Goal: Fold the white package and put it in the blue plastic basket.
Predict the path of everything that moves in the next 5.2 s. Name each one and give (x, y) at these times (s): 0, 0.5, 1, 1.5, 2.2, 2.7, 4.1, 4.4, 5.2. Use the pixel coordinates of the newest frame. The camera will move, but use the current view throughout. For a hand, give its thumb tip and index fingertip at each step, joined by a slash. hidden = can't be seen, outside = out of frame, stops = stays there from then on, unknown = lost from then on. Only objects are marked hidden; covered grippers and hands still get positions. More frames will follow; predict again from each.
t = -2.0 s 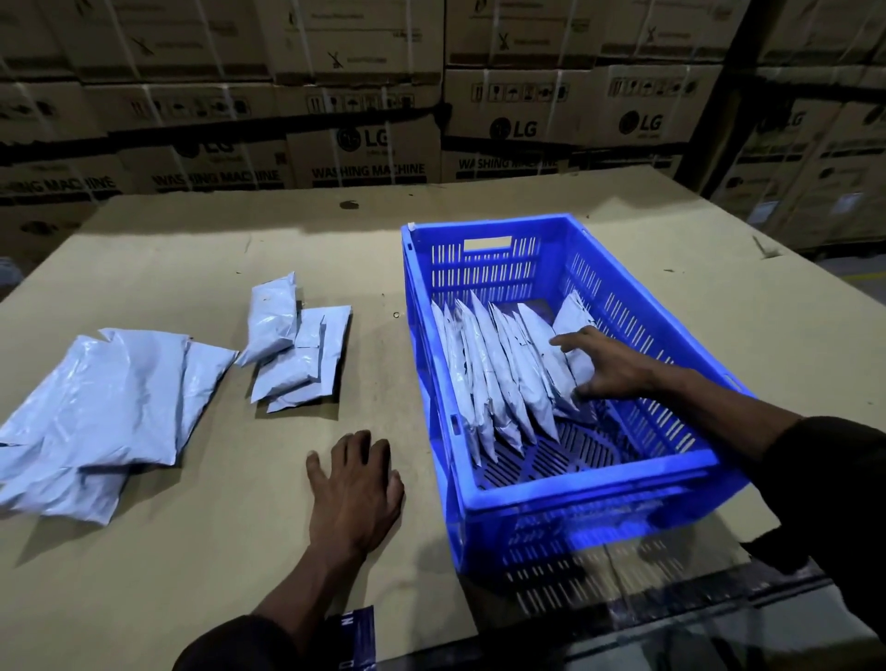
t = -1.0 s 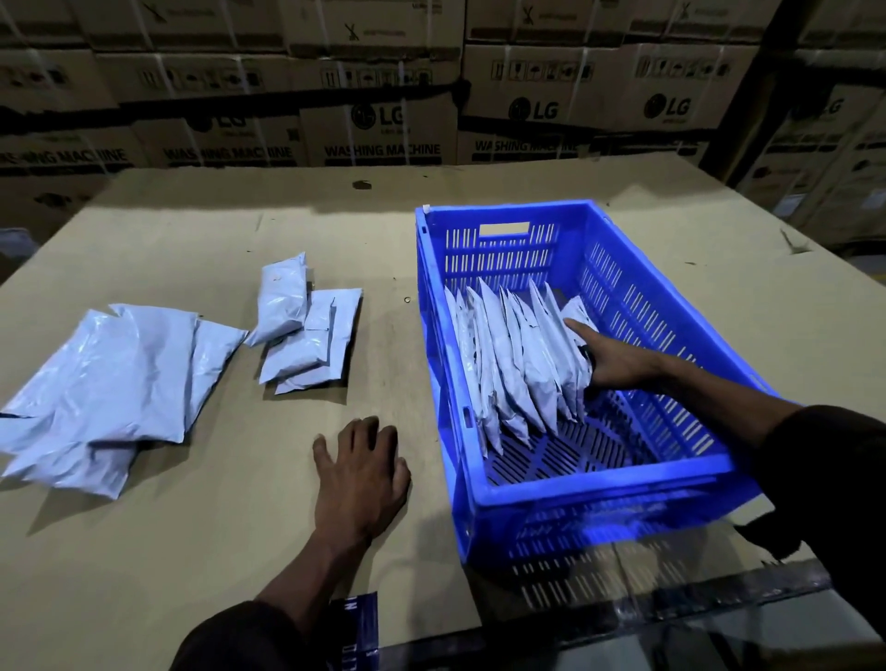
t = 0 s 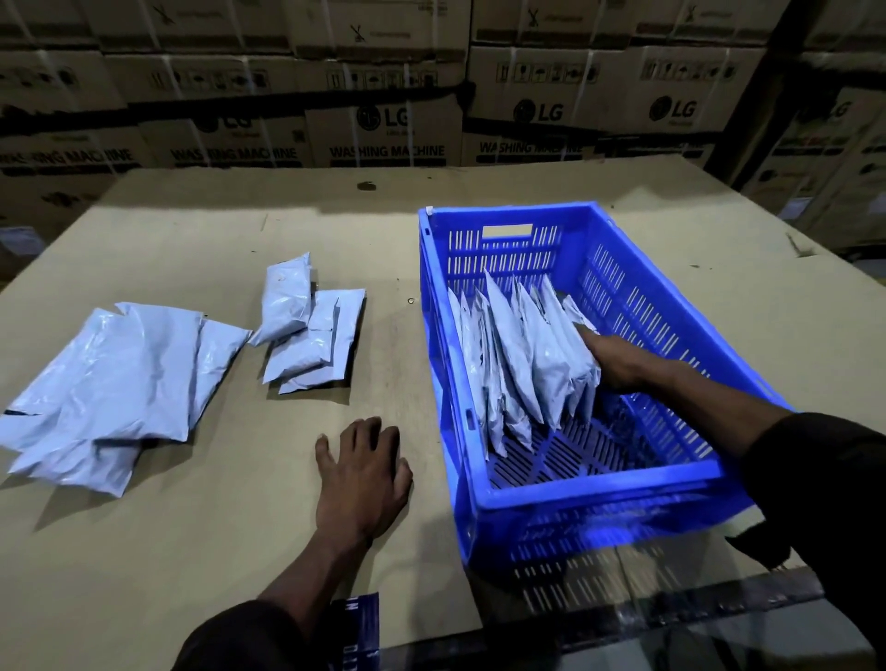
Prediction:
white plastic mailer package: (581, 339) (592, 383) (597, 384) hidden hidden hidden hidden hidden hidden
left hand: (397, 463)/(387, 443) (397, 461)/(387, 444) (397, 463)/(387, 445) (396, 462)/(388, 442) (394, 464)/(386, 446) (397, 461)/(388, 445) (396, 463)/(387, 445) (398, 462)/(388, 444) (252, 482)/(252, 458)
right hand: (564, 380)/(559, 317) (541, 309)/(569, 302) (557, 327)/(583, 321) (540, 344)/(570, 317) (505, 371)/(546, 330) (518, 336)/(541, 323) (524, 339)/(570, 322) (533, 327)/(577, 318) (314, 283)/(319, 279)

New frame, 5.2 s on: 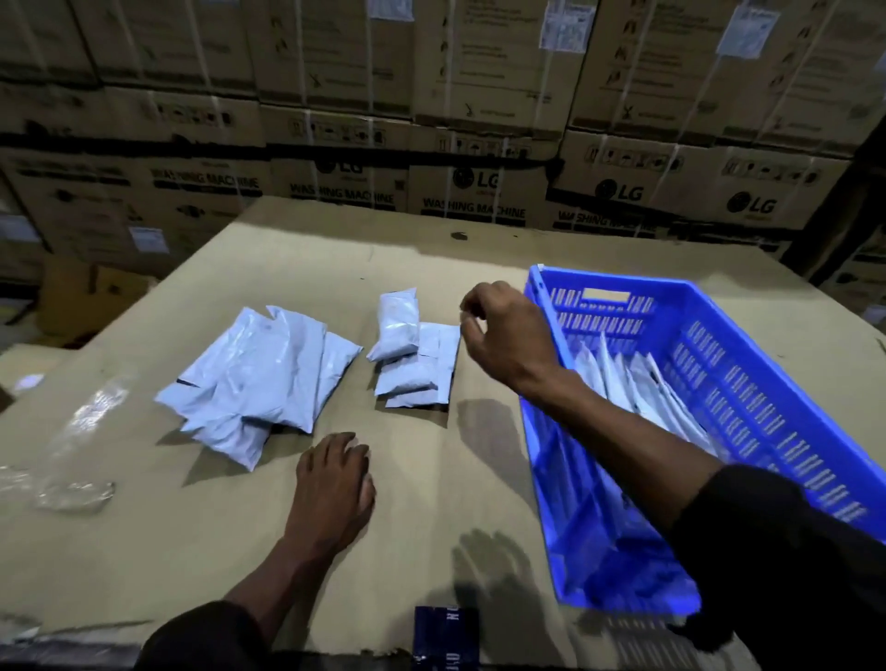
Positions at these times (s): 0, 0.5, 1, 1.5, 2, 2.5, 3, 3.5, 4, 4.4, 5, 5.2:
long white plastic mailer package: (396, 324) (396, 324) (389, 314) (351, 399) (358, 461) (366, 464) (366, 469) (366, 470) (364, 474) (363, 476) (361, 466) (352, 469)
left hand: (360, 481)/(359, 461) (323, 474)/(319, 442) (326, 455)/(318, 420) (321, 438)/(308, 397) (328, 464)/(321, 430) (337, 463)/(332, 434) (340, 470)/(339, 435) (337, 478)/(338, 456) (329, 466)/(332, 445) (332, 467)/(329, 451) (328, 490)/(328, 468) (313, 474)/(315, 463)
right hand: (468, 315)/(470, 313) (374, 397)/(382, 374) (368, 359)/(379, 338) (377, 452)/(367, 403) (384, 467)/(386, 438) (363, 483)/(367, 438) (373, 467)/(375, 442) (363, 463)/(369, 438) (359, 475)/(362, 446) (357, 508)/(366, 456) (373, 512)/(348, 475) (383, 529)/(352, 528)

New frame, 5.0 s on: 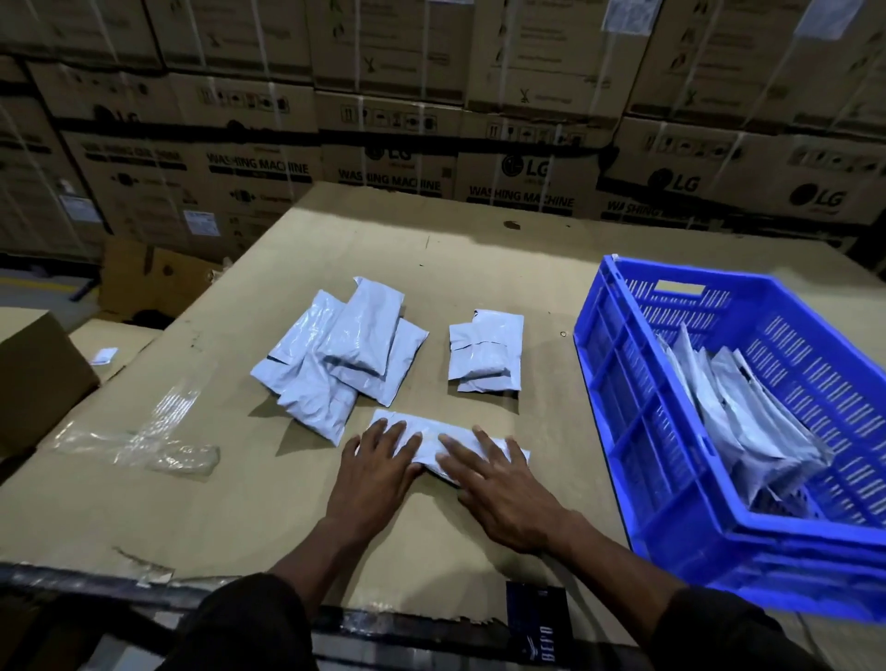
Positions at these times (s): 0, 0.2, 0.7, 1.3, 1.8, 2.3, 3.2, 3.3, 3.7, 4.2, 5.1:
long white plastic mailer package: (446, 445) (438, 448) (449, 460) (453, 462) (454, 462) (453, 464) (448, 456) (441, 461) (458, 482) (454, 481) (446, 464)
left hand: (415, 466)/(412, 445) (405, 450)/(402, 440) (416, 467)/(415, 422) (425, 459)/(419, 438) (425, 468)/(422, 442) (426, 472)/(420, 441) (408, 475)/(416, 445) (408, 467)/(408, 428) (422, 469)/(418, 433) (424, 475)/(422, 449) (437, 507)/(424, 452)
right hand: (465, 489)/(440, 452) (472, 506)/(442, 504) (509, 439)/(470, 446) (446, 470)/(441, 441) (456, 464)/(450, 438) (463, 475)/(460, 435) (470, 508)/(442, 470) (484, 499)/(442, 464) (487, 448)/(461, 434) (446, 494)/(444, 455) (458, 486)/(455, 451)

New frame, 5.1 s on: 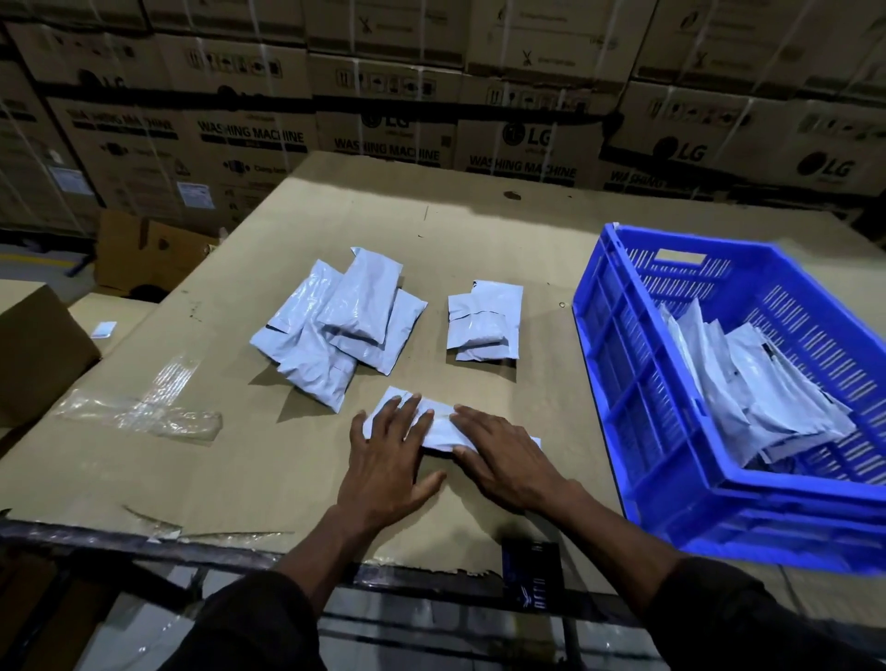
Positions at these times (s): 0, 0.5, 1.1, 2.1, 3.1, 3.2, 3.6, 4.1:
long white plastic mailer package: (446, 429) (440, 440) (505, 373) (830, 339) (857, 329) (862, 330) (853, 334) (773, 362)
left hand: (437, 470)/(424, 418) (399, 448)/(407, 432) (450, 443)/(451, 399) (772, 368)/(751, 324) (835, 405)/(803, 363) (833, 405)/(807, 365) (820, 391)/(774, 382) (783, 392)/(761, 387)
right hand: (457, 449)/(454, 417) (472, 487)/(468, 495) (536, 396)/(507, 368) (867, 362)/(822, 329) (877, 340)/(853, 322) (878, 341)/(852, 323) (876, 355)/(847, 336) (794, 382)/(791, 333)

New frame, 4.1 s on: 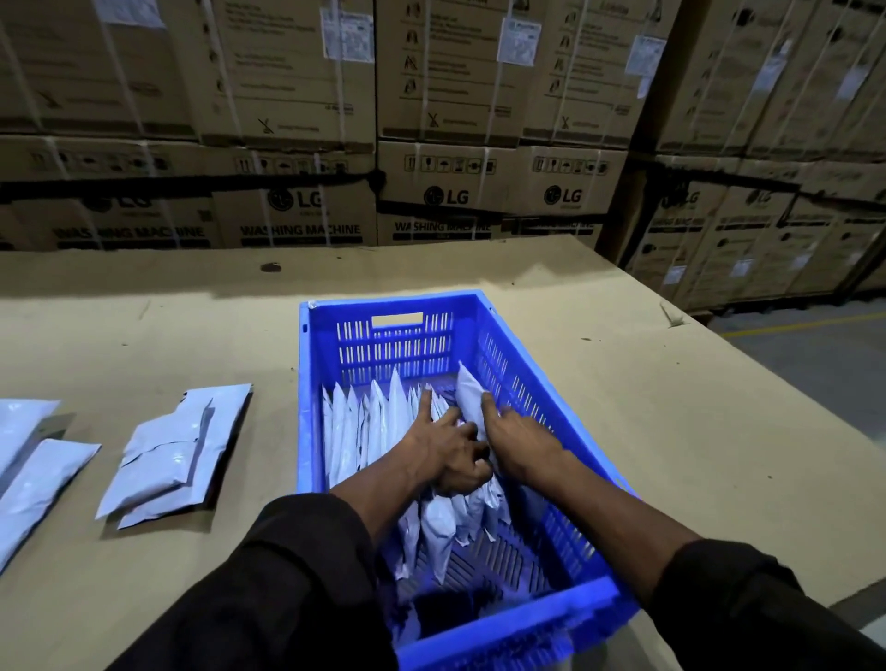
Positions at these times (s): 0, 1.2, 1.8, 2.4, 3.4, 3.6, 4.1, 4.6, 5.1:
small white plastic mailer package: (155, 461) (155, 461) (152, 463) (126, 506) (112, 617) (119, 620) (122, 623) (104, 630) (102, 630)
left hand: (487, 457)/(482, 448) (238, 412)/(227, 382) (39, 619)/(28, 569) (12, 607)/(11, 556) (10, 647)/(49, 588) (31, 642)/(54, 591) (39, 650)/(63, 604) outside/(36, 614) outside/(45, 627)
right hand: (499, 440)/(489, 387) (238, 371)/(253, 351) (76, 532)/(113, 471) (67, 590)/(94, 521) (16, 651)/(76, 584) (46, 644)/(79, 582) (60, 642)/(92, 593) (22, 660)/(66, 589) outside/(53, 599)

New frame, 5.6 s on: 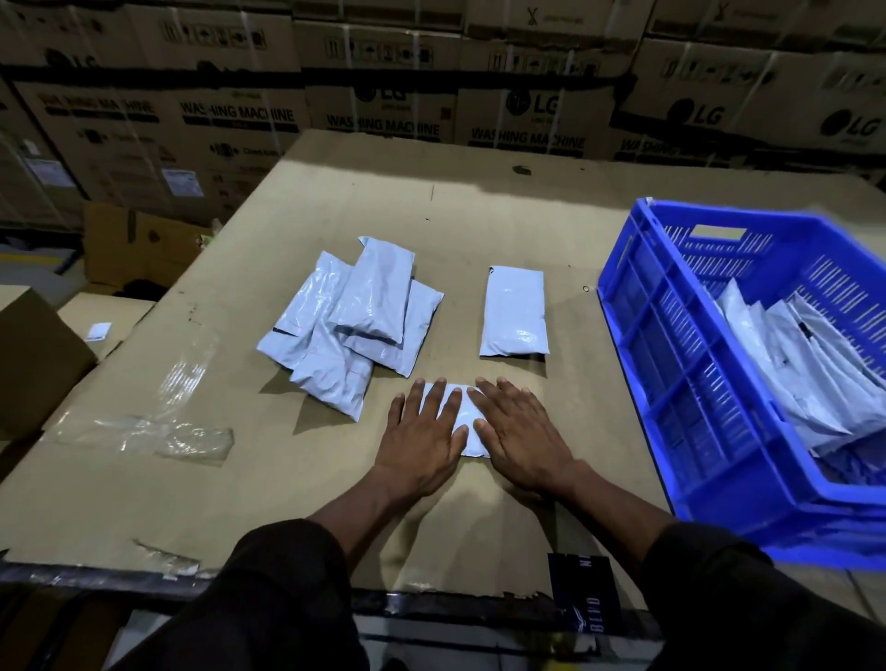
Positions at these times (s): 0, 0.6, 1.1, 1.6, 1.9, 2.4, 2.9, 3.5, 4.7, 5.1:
left hand: (462, 426)/(451, 396) (468, 455)/(452, 397) (412, 442)/(426, 410) (438, 436)/(437, 393) (445, 438)/(436, 412) (444, 424)/(444, 395) (442, 431)/(442, 406) (453, 438)/(445, 396) stops
right hand: (482, 419)/(475, 387) (481, 444)/(484, 402) (502, 481)/(454, 477) (524, 406)/(487, 413) (480, 414)/(478, 397) (470, 428)/(466, 406) (468, 436)/(466, 408) (468, 455)/(467, 417) (464, 446)/(466, 407) (464, 447)/(466, 408)

